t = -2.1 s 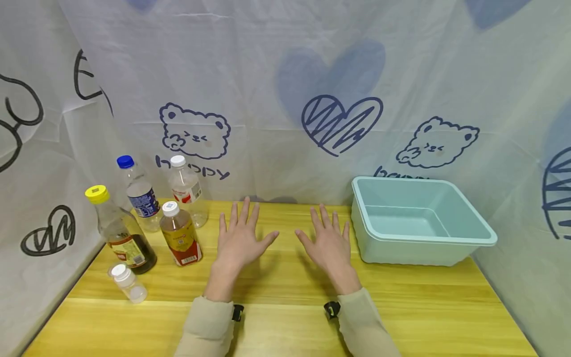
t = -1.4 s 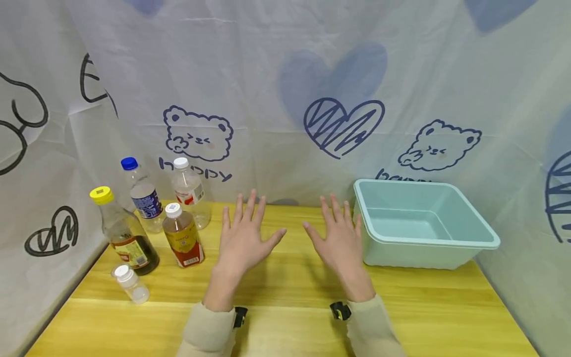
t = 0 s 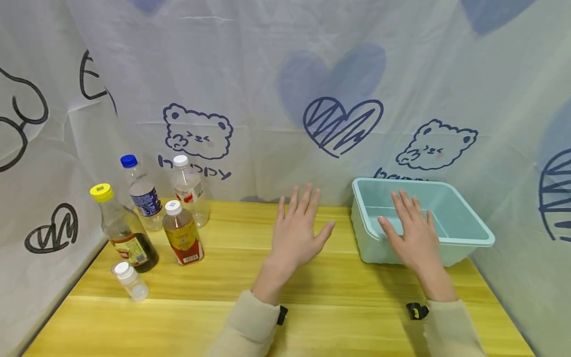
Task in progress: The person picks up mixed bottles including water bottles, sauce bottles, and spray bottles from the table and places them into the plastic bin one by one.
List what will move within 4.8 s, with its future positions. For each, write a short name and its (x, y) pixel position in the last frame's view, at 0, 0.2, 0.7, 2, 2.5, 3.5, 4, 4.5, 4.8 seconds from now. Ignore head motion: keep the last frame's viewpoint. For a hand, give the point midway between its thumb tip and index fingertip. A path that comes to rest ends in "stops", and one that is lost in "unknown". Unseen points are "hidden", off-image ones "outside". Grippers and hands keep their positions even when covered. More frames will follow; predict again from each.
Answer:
light blue plastic bin: (419, 221) (419, 221) (419, 221) (415, 222) (413, 222) (396, 227) (379, 231) (359, 237) (348, 240)
right hand: (380, 203) (398, 206) (428, 210) (460, 217) (459, 218) (442, 224) (426, 229) (407, 235) (394, 238)

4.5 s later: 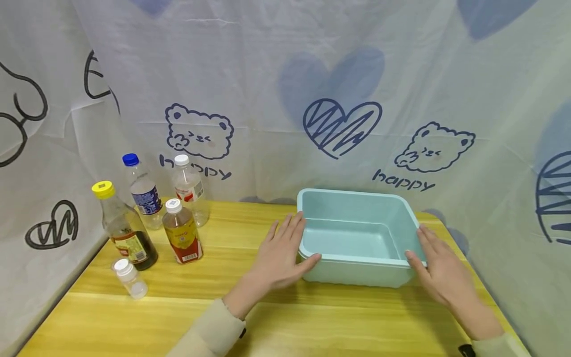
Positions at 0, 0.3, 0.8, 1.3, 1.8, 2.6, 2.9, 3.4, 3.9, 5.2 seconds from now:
light blue plastic bin: (358, 237) (346, 240) (330, 244) (315, 247) (309, 249) stops
left hand: (309, 232) (297, 236) (280, 240) (263, 244) (255, 245) (243, 229) (215, 205) (177, 198) (178, 206) (184, 207)
right hand: (405, 236) (392, 239) (378, 244) (365, 250) (364, 246) (359, 245) stops

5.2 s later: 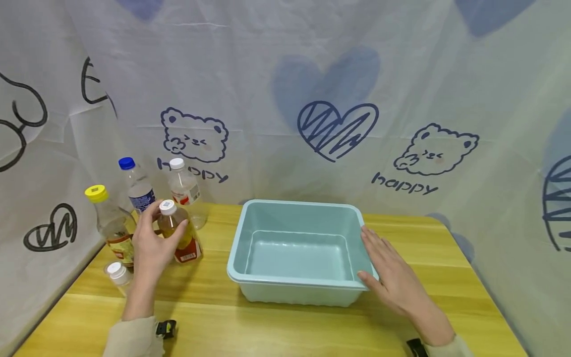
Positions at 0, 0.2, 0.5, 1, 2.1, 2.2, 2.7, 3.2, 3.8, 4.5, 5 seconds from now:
tea bottle with red and yellow label: (180, 233) (181, 229) (186, 217) (199, 197) (259, 192) (265, 192) (287, 192) (310, 194) (328, 210) (334, 226) (335, 230)
left hand: (178, 210) (178, 206) (180, 196) (192, 177) (253, 175) (260, 176) (286, 176) (311, 176) (333, 187) (344, 205) (341, 210)

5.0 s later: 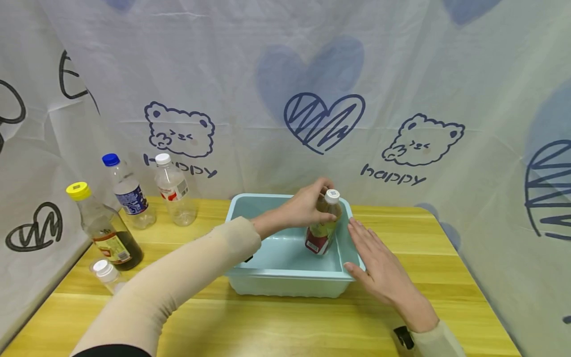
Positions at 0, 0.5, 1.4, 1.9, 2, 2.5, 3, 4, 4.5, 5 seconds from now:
left hand: (330, 203) (325, 209) (327, 203) (317, 180) (313, 174) (280, 155) (238, 155) (140, 199) (101, 224) (105, 244)

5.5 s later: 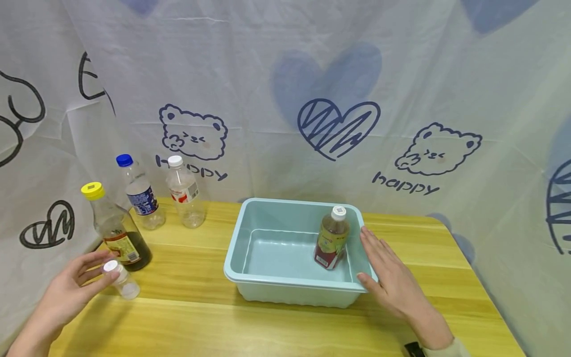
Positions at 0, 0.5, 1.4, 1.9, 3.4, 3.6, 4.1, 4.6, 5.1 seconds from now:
small clear bottle with white cap: (121, 280) (120, 280) (128, 278) (146, 263) (203, 216) (209, 209) (233, 198) (264, 200) (289, 206)
left hand: (123, 258) (123, 261) (131, 259) (148, 242) (202, 196) (209, 190) (232, 180) (264, 183) (290, 189)

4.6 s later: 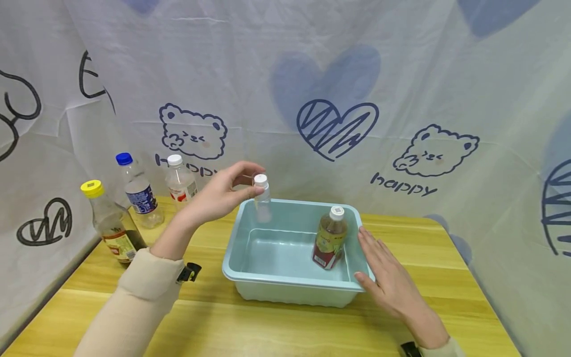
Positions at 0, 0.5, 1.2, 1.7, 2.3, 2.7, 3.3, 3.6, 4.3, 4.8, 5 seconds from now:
small clear bottle with white cap: (262, 198) (287, 205) (309, 218) (309, 230) (306, 239) stops
left hand: (263, 182) (289, 189) (311, 205) (310, 216) (305, 224) (302, 228) (305, 226) (310, 212) (287, 173) (248, 169) (231, 171)

